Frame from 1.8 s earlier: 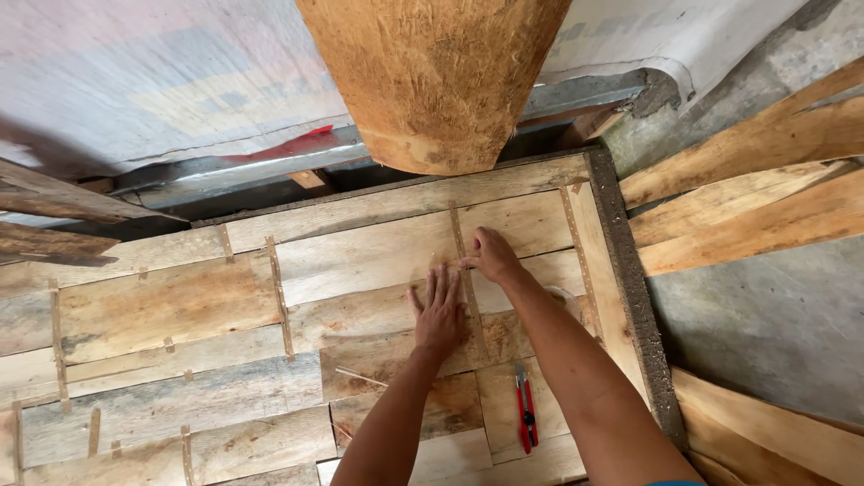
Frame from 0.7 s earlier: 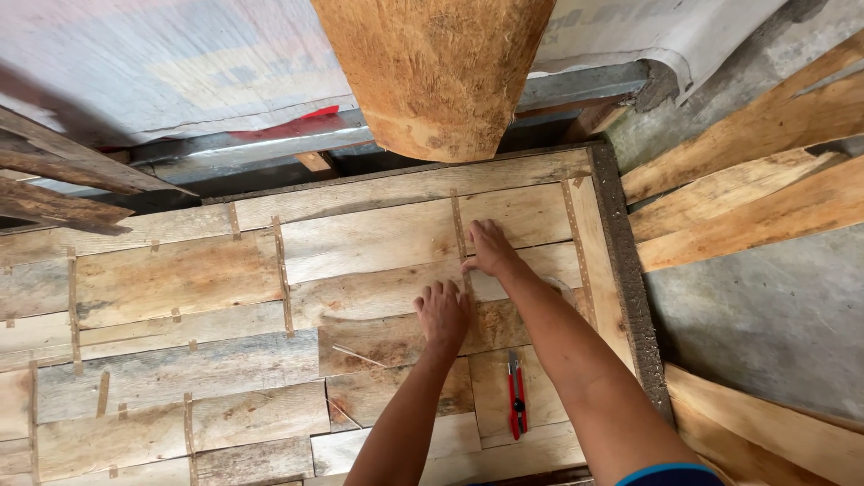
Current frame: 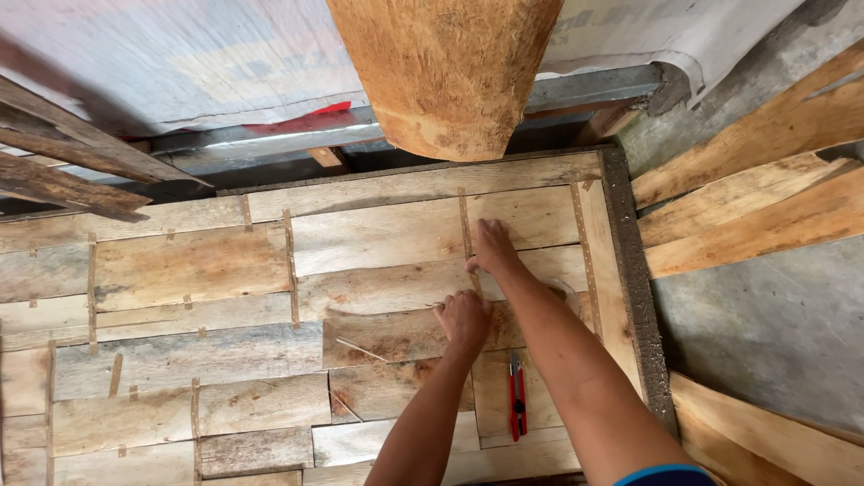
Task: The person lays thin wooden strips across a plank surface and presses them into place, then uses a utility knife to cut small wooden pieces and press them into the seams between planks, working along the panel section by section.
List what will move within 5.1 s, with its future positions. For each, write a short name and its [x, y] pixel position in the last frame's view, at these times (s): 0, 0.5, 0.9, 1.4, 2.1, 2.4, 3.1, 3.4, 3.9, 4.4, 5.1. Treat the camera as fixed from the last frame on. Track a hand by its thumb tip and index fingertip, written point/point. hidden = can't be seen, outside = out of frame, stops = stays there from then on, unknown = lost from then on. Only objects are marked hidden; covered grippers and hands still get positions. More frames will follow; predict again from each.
clear plastic cup of brownish liquid: [558, 298] [558, 298] [558, 298] [558, 298] [563, 294] [545, 266] stops
left hand: [481, 302]/[477, 310] [474, 310]/[469, 309] [467, 306]/[457, 298] [455, 288]/[461, 258] stops
right hand: [465, 271]/[477, 237] [468, 268]/[480, 234] [469, 270]/[477, 238] [473, 269]/[479, 243] [534, 308]/[543, 294] [518, 285]/[526, 269] [515, 281]/[534, 272] [483, 276]/[490, 255] [473, 263]/[484, 237] [477, 261]/[485, 232] [508, 350]/[535, 335]

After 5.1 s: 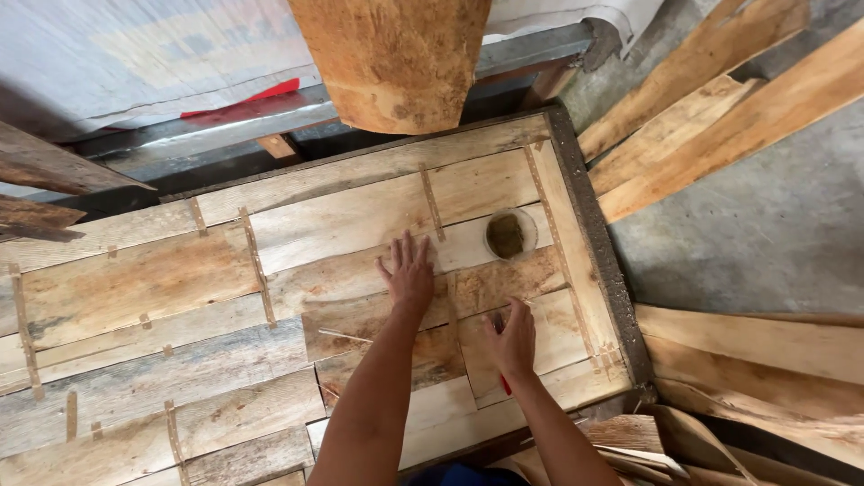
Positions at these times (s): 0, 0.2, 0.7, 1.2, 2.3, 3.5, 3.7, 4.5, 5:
red utility knife: [501, 358] [505, 350] [467, 273] [466, 252] [465, 250] [470, 249] [480, 254] stops
right hand: [486, 318]/[509, 297] [491, 337]/[521, 314] [462, 280]/[471, 266] [463, 257]/[469, 246] [466, 257]/[471, 245] [459, 256]/[466, 242] [452, 260]/[451, 243] [456, 256]/[446, 229] [455, 259]/[446, 238]

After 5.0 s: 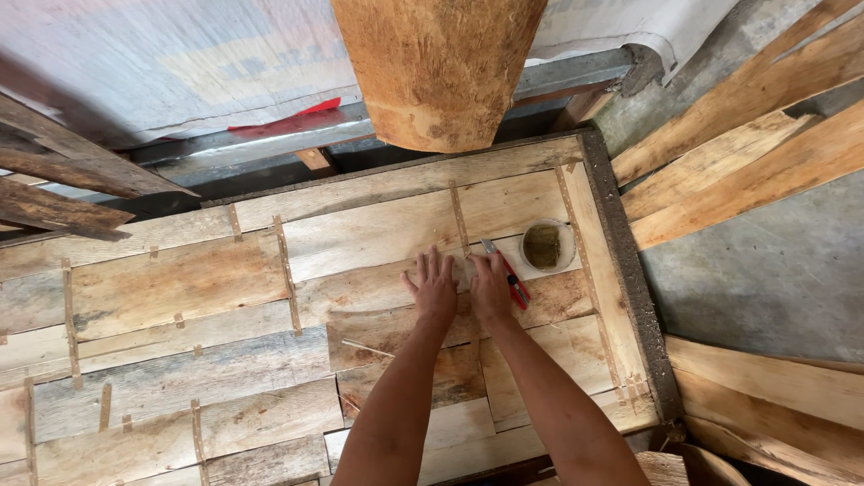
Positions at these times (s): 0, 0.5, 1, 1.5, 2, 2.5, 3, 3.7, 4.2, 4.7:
left hand: [455, 283]/[449, 257] [455, 284]/[449, 258] [456, 283]/[449, 257] [455, 283]/[449, 257] [456, 285]/[450, 257] [451, 296]/[466, 253] [452, 287]/[453, 259] [451, 292]/[454, 259] [450, 290]/[452, 260] [428, 320]/[425, 297]
right hand: [478, 277]/[471, 255] [480, 277]/[477, 255] [479, 278]/[467, 252] [476, 274]/[473, 245] [476, 276]/[473, 242] [479, 250]/[482, 239] [469, 255]/[488, 251] [475, 277]/[472, 250] [476, 284]/[471, 250] [486, 278]/[484, 244]

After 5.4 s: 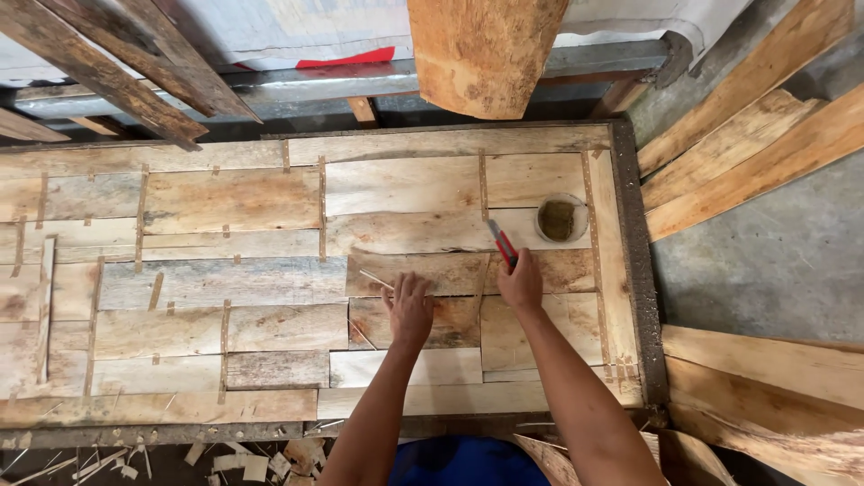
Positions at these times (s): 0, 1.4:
red utility knife: [508, 251] [469, 280]
left hand: [430, 296]/[427, 283] [375, 299]/[379, 292]
right hand: [504, 264]/[518, 250] [478, 291]/[487, 285]

